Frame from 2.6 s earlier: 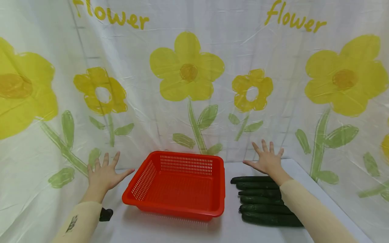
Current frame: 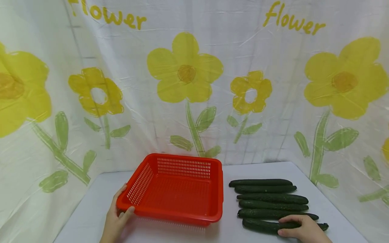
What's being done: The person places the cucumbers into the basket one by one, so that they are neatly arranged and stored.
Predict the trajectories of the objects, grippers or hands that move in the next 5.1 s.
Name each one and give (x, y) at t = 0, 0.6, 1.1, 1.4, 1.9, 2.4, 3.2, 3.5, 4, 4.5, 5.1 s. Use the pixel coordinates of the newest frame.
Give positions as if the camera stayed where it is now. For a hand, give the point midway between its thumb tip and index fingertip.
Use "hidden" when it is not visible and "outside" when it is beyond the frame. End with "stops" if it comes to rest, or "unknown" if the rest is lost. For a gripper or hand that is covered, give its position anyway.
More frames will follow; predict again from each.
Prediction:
dark green cucumber: (283, 227) (284, 228) (284, 228) (282, 218) (276, 198) (258, 185) (232, 172) (225, 167) (209, 162) (199, 160) (182, 161)
right hand: (276, 226) (276, 226) (276, 224) (275, 216) (268, 197) (251, 183) (225, 172) (218, 168) (203, 162) (192, 160) (175, 161)

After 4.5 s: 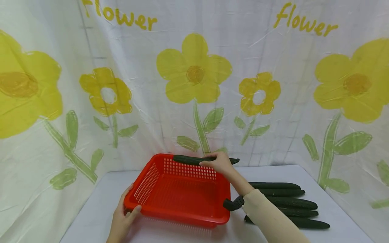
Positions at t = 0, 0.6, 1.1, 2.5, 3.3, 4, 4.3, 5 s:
dark green cucumber: (205, 161) (189, 162) (188, 168) hidden (189, 181) stops
right hand: (198, 161) (182, 162) (181, 166) unknown

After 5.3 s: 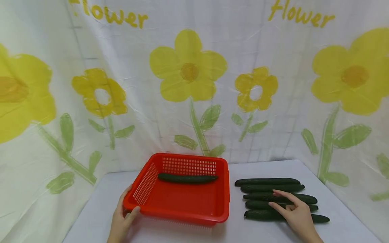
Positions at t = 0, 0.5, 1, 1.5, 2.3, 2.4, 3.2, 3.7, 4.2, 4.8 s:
dark green cucumber: (286, 217) (286, 217) (286, 217) (286, 217) (284, 215) (282, 213) (278, 190) (252, 179) (231, 174) (211, 166)
right hand: (269, 196) (276, 200) (277, 210) (284, 215) (282, 211) (280, 209) (274, 188) (251, 178) (232, 173) (211, 164)

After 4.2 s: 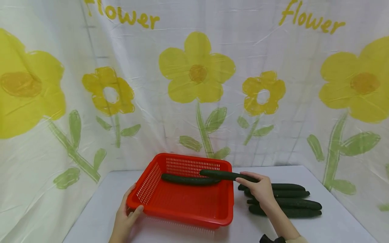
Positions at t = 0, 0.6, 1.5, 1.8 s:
dark green cucumber: (236, 177) (216, 168) (194, 156) (189, 161)
right hand: (236, 176) (216, 166) (192, 155) (187, 159)

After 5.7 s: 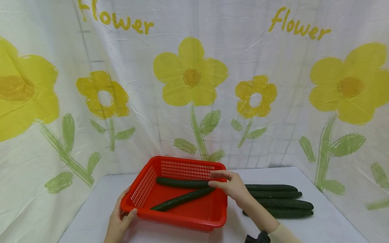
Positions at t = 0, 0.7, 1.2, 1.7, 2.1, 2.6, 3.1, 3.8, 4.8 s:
dark green cucumber: (279, 213) (279, 213) (279, 213) (279, 213) (279, 213) (277, 213) (279, 215) (279, 214) (284, 203)
right hand: (208, 178) (218, 192) (234, 190) (268, 195) (271, 199) (268, 210) (269, 212) (269, 212) (277, 201)

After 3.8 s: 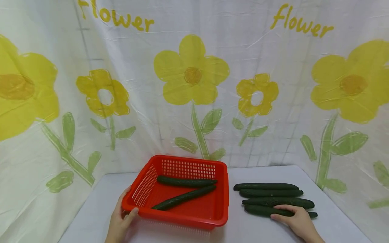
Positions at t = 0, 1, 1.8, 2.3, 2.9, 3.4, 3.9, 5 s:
dark green cucumber: (280, 213) (286, 202) (285, 200) (280, 198) (267, 187) (261, 185) (247, 182) (211, 168)
right hand: (270, 211) (278, 199) (277, 198) (270, 193) (259, 184) (252, 183) (237, 180) (204, 168)

